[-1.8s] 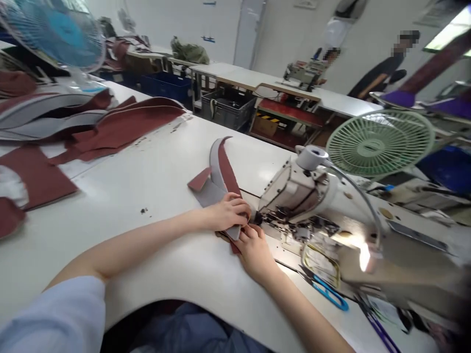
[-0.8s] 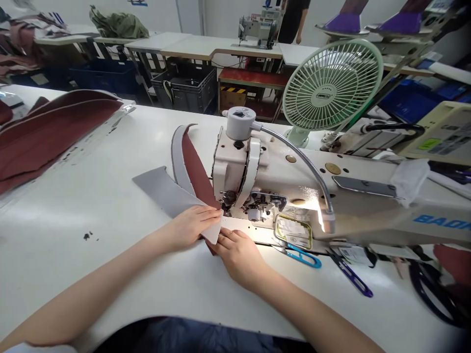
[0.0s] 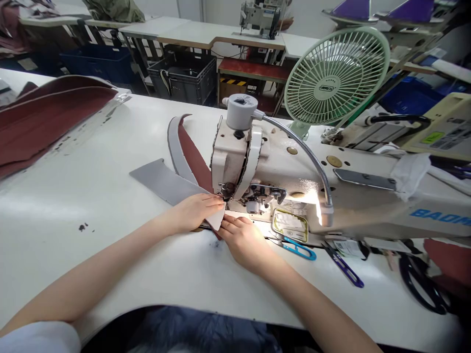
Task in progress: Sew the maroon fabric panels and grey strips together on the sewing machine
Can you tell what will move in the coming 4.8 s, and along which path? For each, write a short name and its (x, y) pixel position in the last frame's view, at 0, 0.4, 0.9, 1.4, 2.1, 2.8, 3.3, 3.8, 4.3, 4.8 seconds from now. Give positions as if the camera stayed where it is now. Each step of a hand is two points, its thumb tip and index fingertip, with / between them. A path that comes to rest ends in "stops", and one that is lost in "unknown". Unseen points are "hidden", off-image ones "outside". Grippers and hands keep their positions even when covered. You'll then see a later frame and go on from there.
grey fabric strip with maroon reverse: (173, 187) (173, 187) (175, 186) (174, 181) (183, 172) (186, 162) (186, 162) (186, 160) (172, 187) (167, 188)
curved maroon panel with grey edge: (190, 157) (191, 157) (192, 155) (191, 151) (198, 139) (209, 133) (207, 134) (208, 135) (197, 156) (190, 159)
small grey tape piece: hidden hidden hidden hidden hidden hidden hidden (229, 220) (221, 220) (219, 223)
left hand: (211, 216)/(225, 210) (210, 216)/(225, 212) (207, 214)/(224, 214) (217, 216)/(225, 208) (217, 205)/(221, 209) unknown
right hand: (226, 234)/(218, 235) (227, 236)/(220, 237) (223, 236)/(219, 237) (225, 234)/(224, 235) (227, 225)/(220, 217) (225, 220)/(220, 205) (271, 215)/(270, 220) (239, 222)/(231, 227) (227, 225)/(226, 218) (224, 226)/(220, 215)

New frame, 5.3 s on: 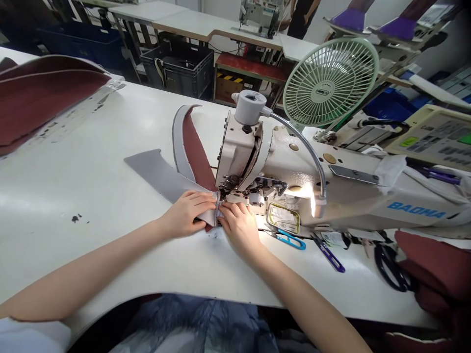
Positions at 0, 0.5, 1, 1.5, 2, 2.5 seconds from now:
grey fabric strip with maroon reverse: (166, 180) (167, 180) (168, 180) (176, 173) (176, 173) (180, 170)
curved maroon panel with grey edge: (191, 149) (192, 150) (190, 150) (195, 144) (197, 142) (200, 141)
small grey tape piece: (218, 211) (218, 213) (217, 215) (221, 207) (221, 206) (223, 201)
left hand: (203, 217)/(215, 210) (206, 217)/(215, 215) (206, 217)/(216, 212) (215, 208)/(224, 199) (213, 207)/(222, 199) (211, 210)/(221, 203)

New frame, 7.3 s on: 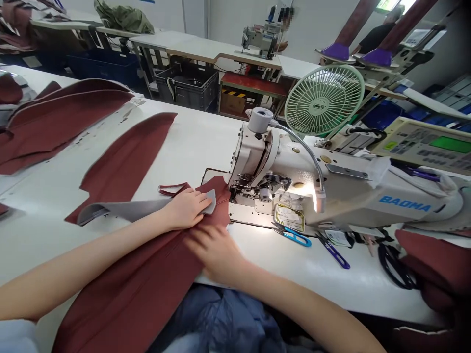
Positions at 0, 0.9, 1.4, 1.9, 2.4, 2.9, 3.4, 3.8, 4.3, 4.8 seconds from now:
grey fabric strip with maroon reverse: (140, 208) (158, 203) (159, 198) (164, 201) (168, 200) (171, 199) (173, 195) (173, 189) (172, 183) (172, 182)
large maroon panel with black tab: (140, 279) (163, 265) (166, 266) (173, 270) (172, 268) (174, 264) (173, 256) (166, 253) (162, 248) (162, 248)
left hand: (200, 211)/(209, 203) (211, 210)/(228, 202) (215, 209)/(230, 202) (219, 209)/(232, 201) (218, 212)/(232, 208) (224, 205)/(233, 203) (227, 203)/(228, 207) (228, 199)/(226, 202) (228, 188)/(228, 193) (229, 191)/(227, 193)
right hand: (198, 261)/(185, 240) (210, 241)/(201, 228) (216, 240)/(206, 229) (222, 242)/(211, 231) (227, 238)/(225, 235) (234, 237)/(233, 239) (230, 234)/(223, 228) (221, 231)/(219, 215) (216, 221)/(218, 204) (217, 224)/(218, 207)

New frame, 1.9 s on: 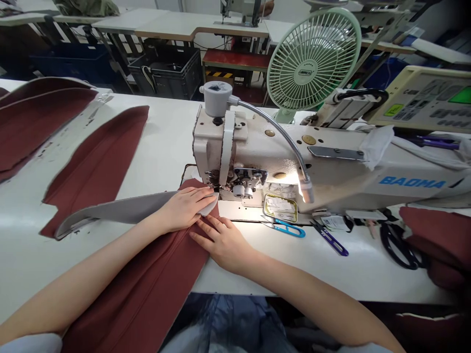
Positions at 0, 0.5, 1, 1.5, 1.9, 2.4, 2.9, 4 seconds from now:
grey fabric strip with maroon reverse: (132, 209) (134, 208) (139, 207) (141, 201) (143, 194) (143, 187) (142, 186) (115, 225)
large maroon panel with black tab: (147, 284) (144, 284) (147, 279) (146, 270) (139, 266) (136, 261) (135, 261) (107, 304)
left hand: (201, 209)/(215, 198) (199, 213)/(214, 206) (205, 203)/(215, 200) (208, 201)/(211, 204) (210, 196)/(209, 199) (209, 184)/(210, 189) (211, 187)/(209, 189) (196, 225)/(201, 227)
right hand: (206, 245)/(192, 234) (210, 240)/(208, 236) (218, 237)/(219, 239) (213, 236)/(206, 228) (204, 232)/(201, 215) (199, 222)/(200, 202) (198, 226)/(199, 206) (232, 208)/(225, 206)

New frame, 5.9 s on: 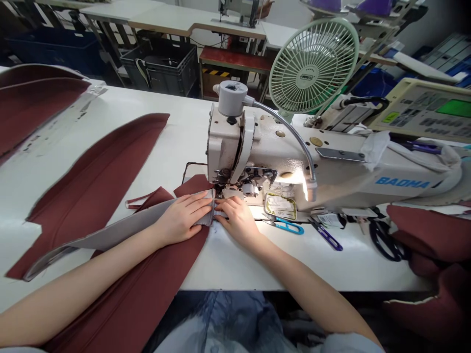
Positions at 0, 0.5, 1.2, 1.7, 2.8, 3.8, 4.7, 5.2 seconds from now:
grey fabric strip with maroon reverse: (125, 227) (126, 226) (126, 225) (131, 210) (140, 208) (155, 189) (128, 178) (159, 219)
curved maroon panel with grey edge: (94, 181) (94, 181) (94, 181) (94, 181) (94, 181) (94, 181) (76, 134) (18, 252)
large maroon panel with black tab: (132, 286) (133, 287) (132, 287) (137, 276) (137, 280) (124, 269) (104, 265) (109, 156)
small grey tape piece: (213, 208) (213, 209) (214, 208) (215, 200) (219, 195) hidden (186, 175) hidden
left hand: (198, 220)/(212, 209) (201, 221)/(211, 214) (200, 221)/(212, 212) (206, 205)/(217, 193) (206, 228)/(217, 204) (207, 213)/(214, 198) (16, 145)/(34, 151) (83, 270)/(93, 273)
right hand: (215, 216)/(216, 211) (216, 215)/(216, 211) (220, 214)/(212, 212) (222, 204)/(214, 197) (224, 209)/(220, 206) (225, 203)/(220, 195) (184, 220)/(171, 211) (170, 208)/(164, 205)

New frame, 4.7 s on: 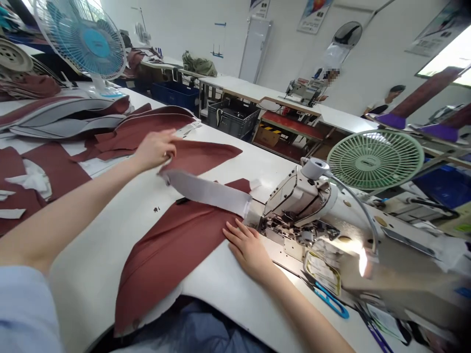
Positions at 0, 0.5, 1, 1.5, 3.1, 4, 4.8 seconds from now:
grey fabric strip with maroon reverse: (208, 192) (213, 233) (215, 258) (214, 258) hidden hidden hidden
curved maroon panel with grey edge: (197, 156) (141, 214) (149, 219) stops
large maroon panel with black tab: (177, 250) (206, 174) (207, 175) (210, 183) stops
wide light grey fabric panel: hidden hidden outside outside (190, 276) (207, 280) (222, 282)
left hand: (172, 154)/(174, 158) (161, 246)/(165, 253) (41, 222)/(56, 209) outside (258, 233)/(254, 234) (249, 230)/(254, 230) (258, 230)/(260, 231)
right hand: (233, 243)/(224, 230) (223, 227)/(218, 222) (238, 220)/(227, 207) (240, 225)/(229, 212) (230, 245)/(231, 238) (245, 258)/(242, 246) (254, 264)/(250, 256)

